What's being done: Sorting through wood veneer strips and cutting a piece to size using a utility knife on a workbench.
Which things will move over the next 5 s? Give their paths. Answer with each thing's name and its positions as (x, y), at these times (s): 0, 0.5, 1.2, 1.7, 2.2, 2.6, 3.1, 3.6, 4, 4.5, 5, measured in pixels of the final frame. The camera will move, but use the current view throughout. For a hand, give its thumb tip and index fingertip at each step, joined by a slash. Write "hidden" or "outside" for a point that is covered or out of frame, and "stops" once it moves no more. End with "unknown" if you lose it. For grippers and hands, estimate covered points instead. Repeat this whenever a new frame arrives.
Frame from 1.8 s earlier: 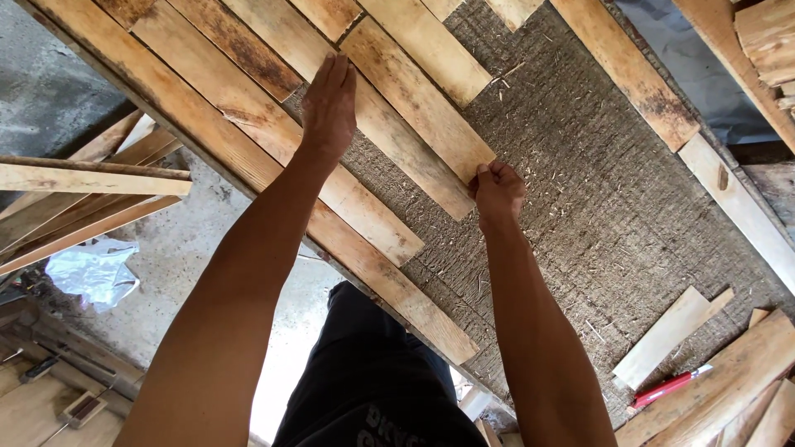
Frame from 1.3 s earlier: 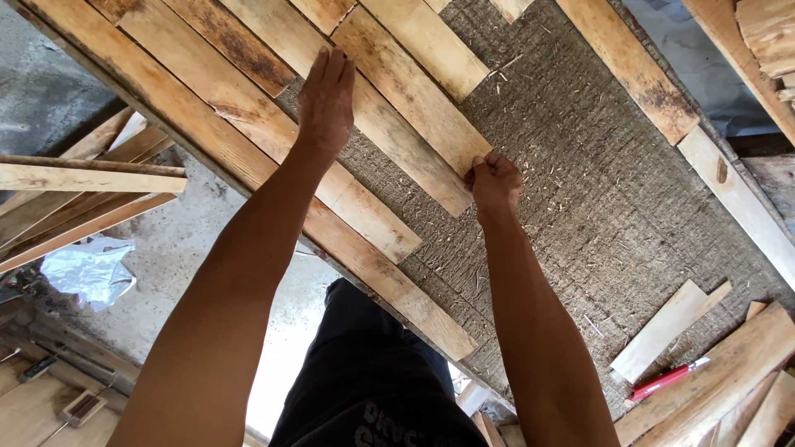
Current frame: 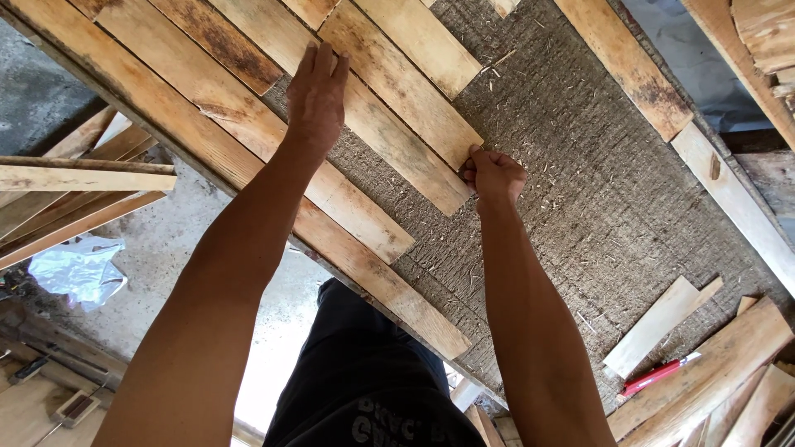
left hand: (332, 81)/(342, 53) (330, 82)/(343, 52) (326, 80)/(329, 49) (373, 59)/(367, 24) (424, 56)/outside (425, 53)/outside (423, 54)/outside (490, 320)/(506, 276) (513, 382)/(529, 341) (515, 375)/(529, 337) (512, 382)/(526, 338)
right hand: (474, 147)/(473, 157) (471, 149)/(473, 158) (484, 151)/(482, 164) (492, 152)/(488, 168) (492, 155)/(490, 170) (490, 153)/(488, 167) (505, 157)/(500, 174) (529, 364)/(522, 358) (540, 391)/(542, 383) outside (605, 436)/outside

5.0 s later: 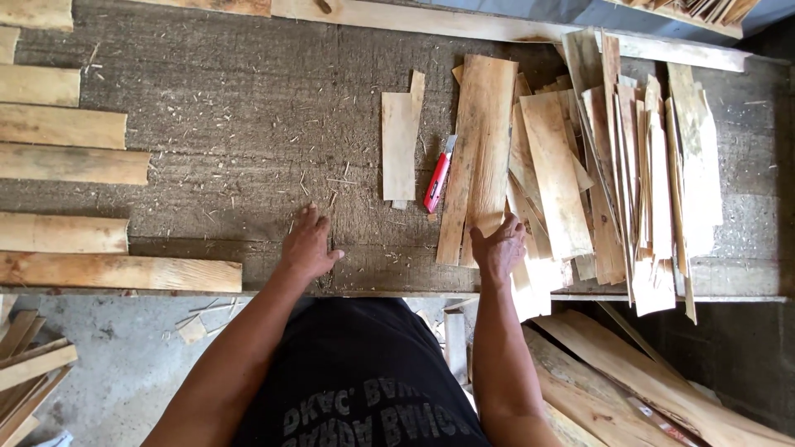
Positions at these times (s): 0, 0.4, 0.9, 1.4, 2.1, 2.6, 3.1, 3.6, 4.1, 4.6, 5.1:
long orange-tan veneer piece: (555, 174) (555, 174) (574, 148) (372, 152) (363, 157) stops
short pale veneer piece: (399, 147) (399, 147) (399, 147) (399, 147) (399, 147) (386, 132) (355, 134) (353, 131) (357, 127) (358, 123) (360, 133)
left hand: (343, 253)/(322, 213) (340, 253)/(321, 217) (341, 250)/(324, 217) (364, 201)/(361, 189) (332, 201)/(339, 193) (334, 174)/(335, 164) (341, 154)/(333, 140) (339, 144)/(334, 134) (338, 146)/(337, 137) (335, 137)/(340, 140) (336, 116)/(337, 112)
right hand: (471, 231)/(510, 216) (537, 216)/(578, 209) (589, 220)/(582, 225) (386, 205)/(382, 203) (394, 198)/(440, 162) (390, 172)/(401, 156) (363, 169)/(377, 144) (360, 166)/(375, 142) (364, 171)/(375, 148) (346, 185)/(374, 139) (343, 191)/(380, 146)

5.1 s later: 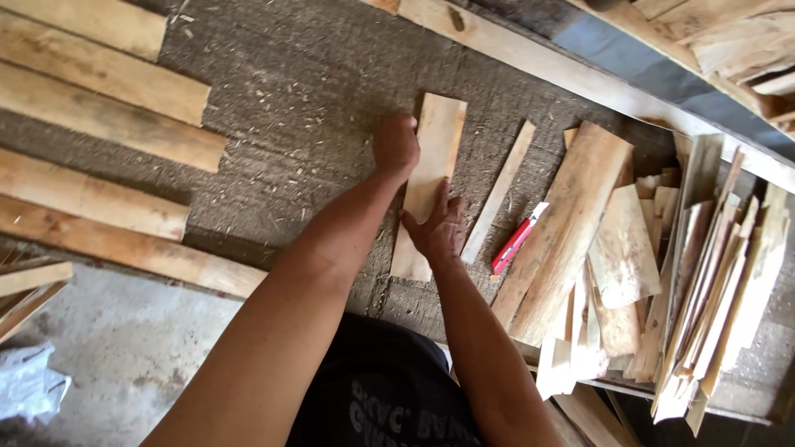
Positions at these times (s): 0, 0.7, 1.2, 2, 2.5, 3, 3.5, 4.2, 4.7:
red utility knife: (517, 241) (517, 241) (517, 241) (517, 241) (517, 241) (517, 241) (517, 241) (517, 241) (518, 222)
left hand: (411, 128)/(412, 122) (423, 94)/(429, 97) (421, 94)/(426, 100) (422, 93)/(429, 94) (423, 88)/(429, 96) (402, 104)/(402, 88) (415, 90)/(419, 100) (427, 182)/(422, 107) (424, 185)/(434, 103)
right hand: (399, 217)/(451, 178) (411, 217)/(448, 176) (412, 218)/(446, 179) (412, 218)/(445, 180) (411, 218)/(448, 180) (413, 217)/(444, 181) (413, 217)/(445, 182) (411, 217)/(442, 182) (500, 229)/(526, 215)

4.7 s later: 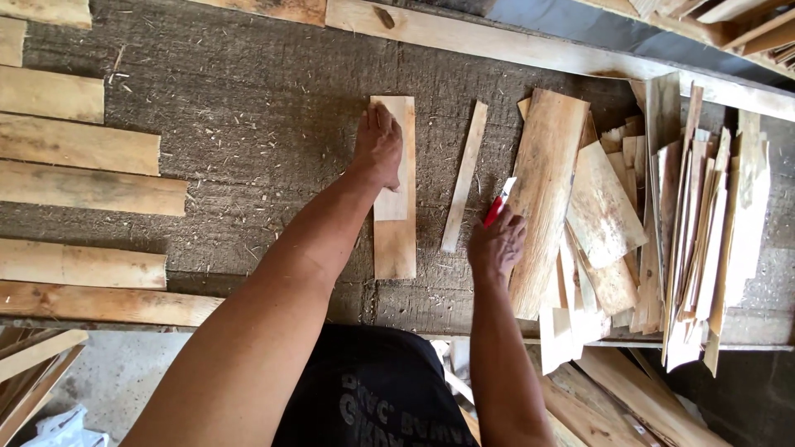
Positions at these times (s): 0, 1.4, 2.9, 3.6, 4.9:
red utility knife: (496, 211) (410, 136) (410, 136) (413, 161) (415, 206)
left hand: (393, 191)/(389, 108) (398, 207)/(396, 115) (397, 205)/(395, 117) (398, 205)/(400, 120) (398, 203)/(397, 112)
right hand: (479, 221)/(503, 203) (415, 157)/(416, 122) (420, 151)/(412, 128) (421, 174)/(412, 153) (421, 216)/(416, 197)

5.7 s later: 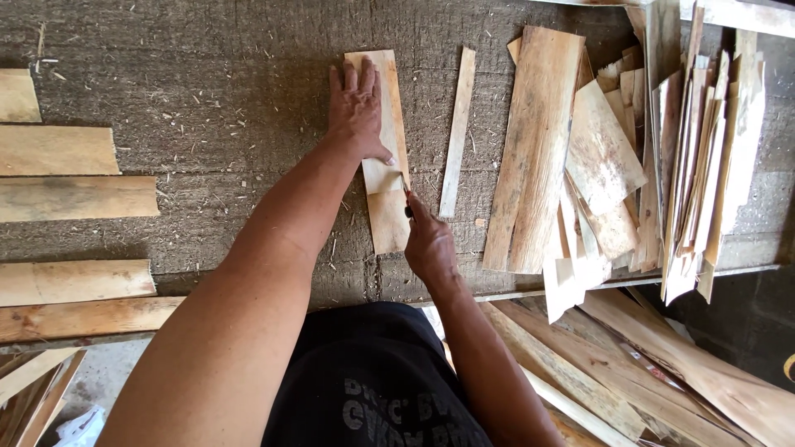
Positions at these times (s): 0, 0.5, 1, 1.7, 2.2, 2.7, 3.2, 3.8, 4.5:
red utility knife: (410, 207) (427, 177) (395, 89) (395, 90) (395, 96) (400, 121) (403, 145) (410, 184) (418, 159)
right hand: (418, 219)/(412, 195) (432, 184)/(423, 161) (405, 99)/(400, 69) (402, 94)/(391, 69) (402, 106)/(393, 81) (409, 135)/(396, 111) (412, 156)/(400, 132) (419, 196)/(411, 172) (425, 163)/(417, 138)

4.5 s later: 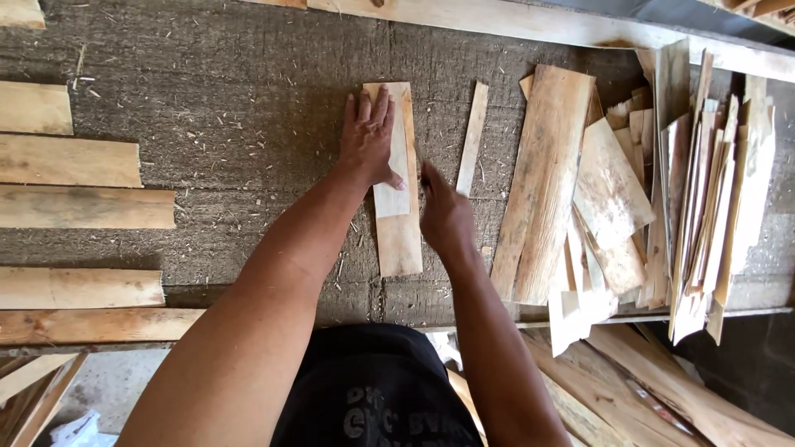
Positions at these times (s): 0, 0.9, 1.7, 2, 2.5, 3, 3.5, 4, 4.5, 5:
long orange-tan veneer piece: (394, 180) (394, 180) (394, 180) (394, 180) (394, 180) (394, 180) (394, 180) (396, 170) (397, 156) (400, 139)
short pale veneer piece: (386, 150) (386, 149) (389, 149) (388, 150) (387, 148) (391, 143) (397, 149) (421, 190) (428, 172) (446, 157)
red utility knife: (426, 181) (415, 152) (417, 173) (417, 187) (451, 224) (477, 226) stops
left hand: (398, 196)/(389, 95) (396, 194)/(388, 95) (396, 193)/(390, 95) (399, 192)/(389, 95) (399, 191)/(388, 90) (373, 182)/(361, 161) (374, 254)/(372, 240) (378, 245)/(375, 239) (381, 236)/(383, 230) (385, 221)/(385, 218)
right hand: (432, 186)/(426, 162) (421, 157)/(412, 138) (424, 183)/(414, 166) (424, 194)/(413, 180) (453, 235)/(450, 205) (411, 209)/(438, 181) (392, 206)/(428, 176) (425, 228)/(428, 230) (429, 211)/(428, 205) (450, 191)/(443, 191)

